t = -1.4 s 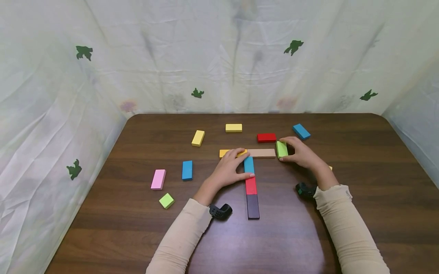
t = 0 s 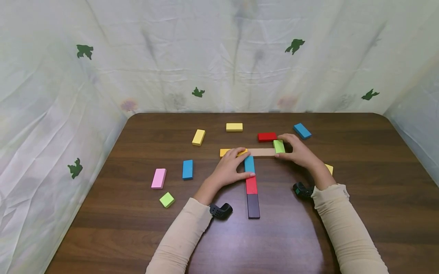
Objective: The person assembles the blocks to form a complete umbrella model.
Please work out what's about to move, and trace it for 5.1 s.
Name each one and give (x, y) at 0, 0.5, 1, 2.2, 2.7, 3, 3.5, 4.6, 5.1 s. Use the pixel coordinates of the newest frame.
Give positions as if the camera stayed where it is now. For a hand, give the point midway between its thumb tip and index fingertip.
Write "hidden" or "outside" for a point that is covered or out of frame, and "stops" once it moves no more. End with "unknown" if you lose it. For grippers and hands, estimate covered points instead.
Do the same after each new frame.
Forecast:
right hand: (270, 146) (267, 137) (261, 134) (257, 133) (259, 131) (259, 130) (261, 130) (265, 131) (265, 130)

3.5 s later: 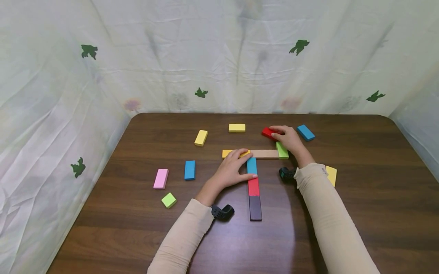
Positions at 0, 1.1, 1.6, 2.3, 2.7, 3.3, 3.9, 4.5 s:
right hand: (264, 131) (268, 132) (268, 131) (275, 122) (289, 124) (296, 129) stops

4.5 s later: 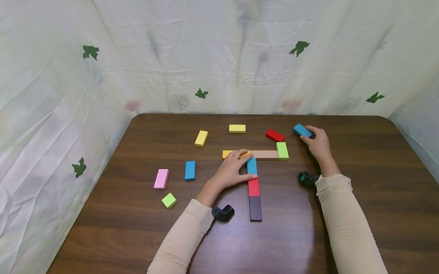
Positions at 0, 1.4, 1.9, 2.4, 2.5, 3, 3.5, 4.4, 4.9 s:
blue block: (303, 131) (272, 122) (266, 122) (260, 124) (260, 125) (259, 127) stops
right hand: (298, 131) (269, 123) (263, 123) (257, 125) (256, 125) (256, 126) (255, 128) (257, 124) (261, 117)

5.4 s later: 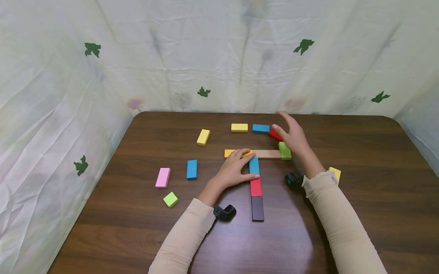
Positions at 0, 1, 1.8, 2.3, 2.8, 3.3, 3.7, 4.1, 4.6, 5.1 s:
blue block: (192, 170) (192, 170) (192, 170) (192, 170) (192, 170) (192, 170) (193, 168) (196, 163) (204, 154) (212, 150)
left hand: (251, 165) (251, 164) (245, 156) (224, 154) (204, 159) (192, 164) (190, 168) (193, 163) (201, 154) (209, 150)
right hand: (269, 119) (270, 142) (270, 143) unknown

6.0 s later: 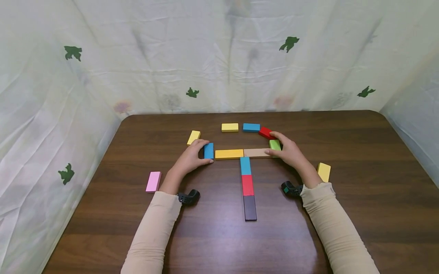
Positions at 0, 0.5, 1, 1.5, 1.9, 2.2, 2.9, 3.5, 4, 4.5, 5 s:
yellow block: (193, 137) (193, 137) (193, 137) (193, 137) (193, 137) (194, 137) (195, 134) (209, 130) (213, 132) stops
left hand: (205, 150) (208, 150) (206, 148) (196, 138) (190, 136) (188, 138) (188, 138) (201, 133) (205, 134) stops

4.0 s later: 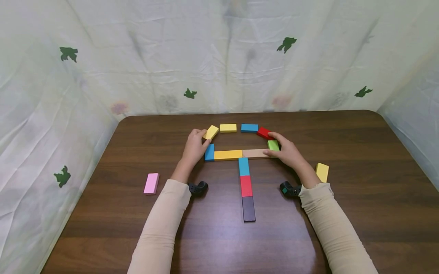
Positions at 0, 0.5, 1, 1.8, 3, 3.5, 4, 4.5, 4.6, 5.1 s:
left hand: (203, 135) (204, 135) (206, 135) (205, 136) (206, 152) (205, 142) (206, 134) stops

